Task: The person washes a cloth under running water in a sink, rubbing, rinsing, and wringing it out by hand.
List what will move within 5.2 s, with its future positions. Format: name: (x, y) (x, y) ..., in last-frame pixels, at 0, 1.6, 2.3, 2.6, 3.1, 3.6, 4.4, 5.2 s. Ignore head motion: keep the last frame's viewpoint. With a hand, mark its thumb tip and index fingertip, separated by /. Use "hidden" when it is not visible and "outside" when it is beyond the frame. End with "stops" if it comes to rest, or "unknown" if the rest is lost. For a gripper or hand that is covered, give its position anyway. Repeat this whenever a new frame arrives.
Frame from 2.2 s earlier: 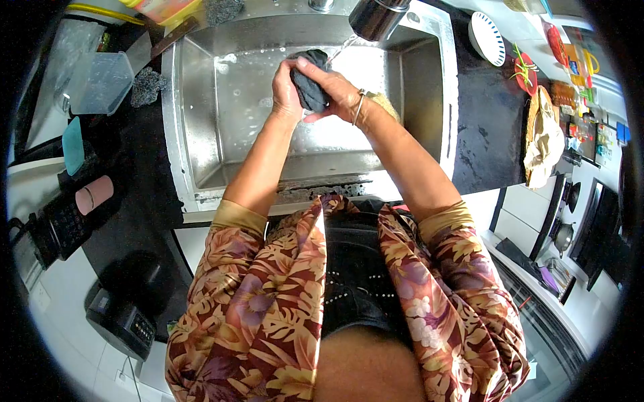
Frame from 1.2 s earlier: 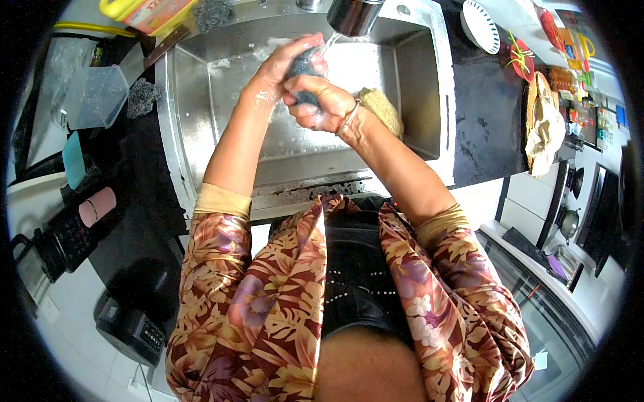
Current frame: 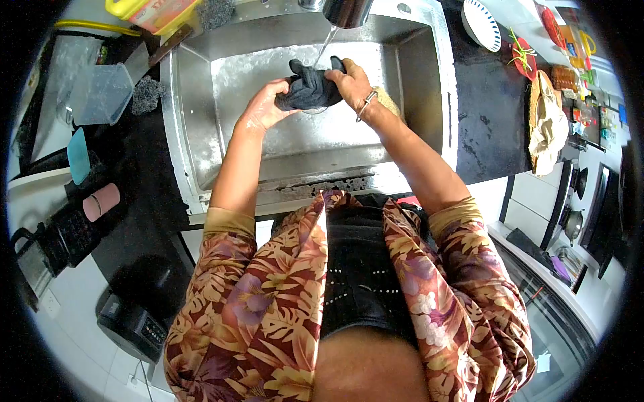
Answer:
blue and dark gray cloth: (310, 86) (312, 60) (274, 84) (277, 89) (296, 86) (301, 86) (325, 69) (302, 82)
left hand: (287, 88)/(299, 80) (242, 61)/(244, 42) (234, 64)/(266, 60) (238, 70)/(278, 57) (232, 84)/(254, 70) (232, 86)/(247, 74) (279, 68)/(299, 70) (269, 89)/(275, 71)
right hand: (327, 71)/(337, 71) (379, 36)/(362, 27) (311, 122)/(310, 114) (342, 63)/(339, 68) (360, 47)/(344, 51) (354, 47)/(335, 53) (332, 49)/(312, 49) (331, 63)/(331, 65)

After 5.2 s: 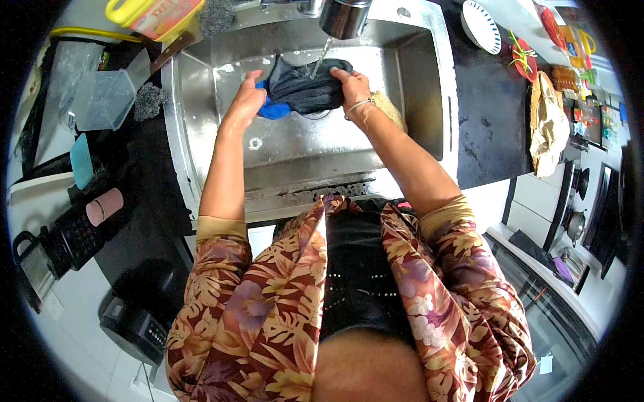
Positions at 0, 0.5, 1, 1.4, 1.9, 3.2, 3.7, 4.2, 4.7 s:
blue and dark gray cloth: (302, 88) (308, 85) (311, 94) (314, 96) (315, 91) (320, 93) (335, 68) (322, 74) (328, 84)
left hand: (269, 96)/(275, 77) (290, 96)/(289, 87) (304, 64)/(297, 68) (307, 64)/(299, 72) (303, 60)/(290, 62) (298, 59)/(290, 57) (282, 77)/(283, 82) (304, 64)/(298, 60) (317, 55)/(305, 57)
right hand: (331, 69)/(330, 71) (337, 63)/(337, 65) (317, 76)/(311, 83) (312, 75)/(306, 81) (313, 73)/(308, 78) (320, 72)/(311, 84) (345, 45)/(347, 45) (356, 57)/(352, 65) (333, 63)/(323, 69)

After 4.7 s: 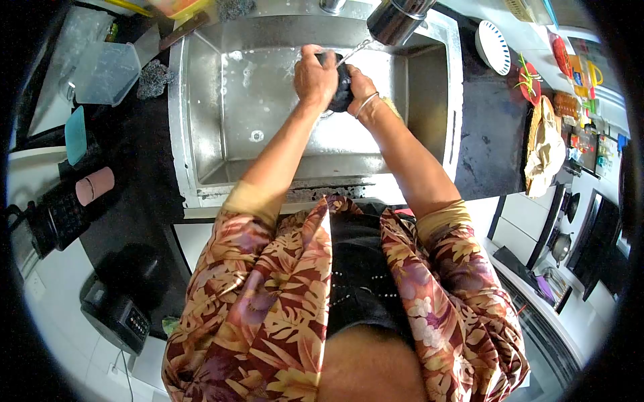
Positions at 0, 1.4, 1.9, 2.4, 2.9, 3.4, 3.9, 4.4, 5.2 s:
blue and dark gray cloth: (340, 84) (331, 85) (347, 100) (337, 98) (324, 89) (326, 90) (333, 72) (317, 89) (324, 86)
left hand: (336, 54)/(322, 54) (311, 77)/(326, 79) (334, 64)/(327, 59) (318, 58)/(319, 60) (302, 49)/(302, 50) (309, 50)/(310, 58) (338, 100)/(328, 77) (309, 90)/(320, 57) (320, 60)/(312, 68)
right hand: (347, 64)/(337, 69) (347, 55)/(341, 60) (338, 76)/(330, 83) (331, 78)/(324, 83) (327, 72)/(322, 79) (336, 73)/(332, 78) (355, 51)/(338, 52) (354, 66)/(332, 76) (328, 69)/(319, 75)

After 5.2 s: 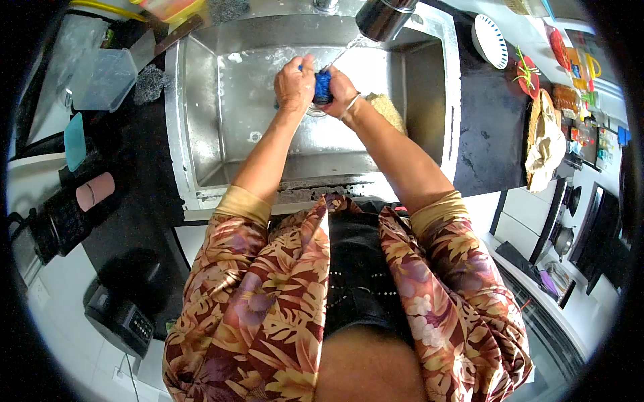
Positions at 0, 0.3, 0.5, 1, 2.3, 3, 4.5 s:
blue and dark gray cloth: (320, 85) (330, 91) (321, 80) (290, 91) (315, 59) (341, 76) (323, 83)
left hand: (315, 59)/(307, 67) (322, 57)/(318, 67) (317, 53)/(304, 49) (340, 64)/(333, 56) (276, 54)/(276, 45) (330, 49)/(325, 16) (296, 79)/(308, 67)
right hand: (324, 67)/(314, 74) (320, 71)/(313, 75) (323, 63)/(312, 69) (329, 62)/(321, 68) (373, 23)/(357, 38) (349, 38)/(338, 43) (338, 72)/(327, 72)

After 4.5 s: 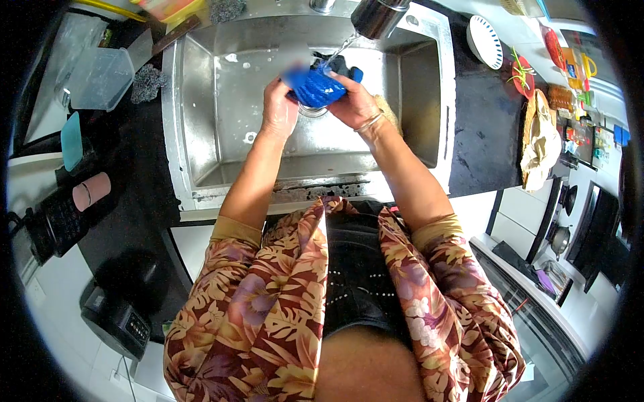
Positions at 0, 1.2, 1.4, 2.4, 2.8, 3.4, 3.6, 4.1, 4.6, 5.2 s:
blue and dark gray cloth: (319, 83) (311, 81) (314, 84) (312, 66) (319, 74) (318, 75) (319, 75) (309, 76) (345, 69) (337, 55)
left hand: (291, 79)/(304, 67) (309, 51)/(318, 49) (328, 56)/(324, 56) (295, 30)/(320, 40) (326, 34)/(330, 49) (308, 42)/(311, 49) (297, 46)/(301, 54) (271, 45)/(301, 50) (237, 60)/(255, 69) (286, 60)/(287, 46)
right hand: (334, 72)/(322, 73) (324, 77)/(293, 87) (303, 94)/(297, 96) (314, 70)/(309, 81) (302, 90)/(308, 90) (298, 84)/(316, 83) (304, 89)/(329, 77) (335, 73)/(338, 52) (402, 38)/(395, 37) (390, 42)/(386, 41)

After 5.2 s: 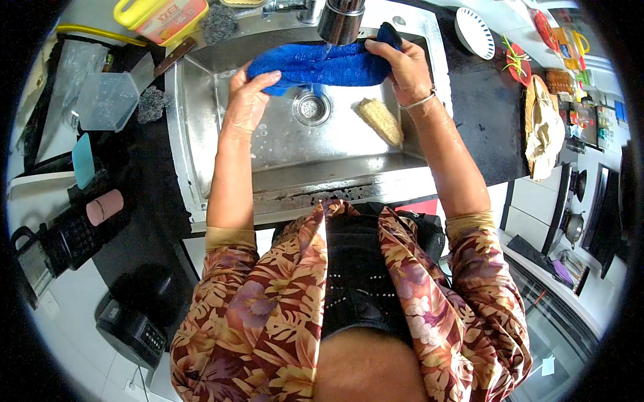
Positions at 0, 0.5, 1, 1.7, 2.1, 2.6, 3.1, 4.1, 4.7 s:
blue and dark gray cloth: (322, 64) (310, 68) (329, 78) (323, 82) (317, 89) (307, 91) (314, 90) (293, 99) (309, 88)
left hand: (275, 74)/(276, 60) (205, 59)/(205, 53) (337, 95)/(335, 86) (269, 9)/(266, 2) (258, 16)/(259, 14) (312, 105)/(304, 90) (307, 80)/(321, 72) (290, 112)/(302, 79) (317, 75)/(319, 76)
right hand: (370, 45)/(367, 45) (388, 35)/(383, 36) (329, 52)/(325, 54) (331, 59)/(326, 55) (321, 59)/(317, 54) (323, 63)/(317, 55) (329, 66)/(311, 75) (299, 113)/(296, 113) (299, 104)/(300, 106)

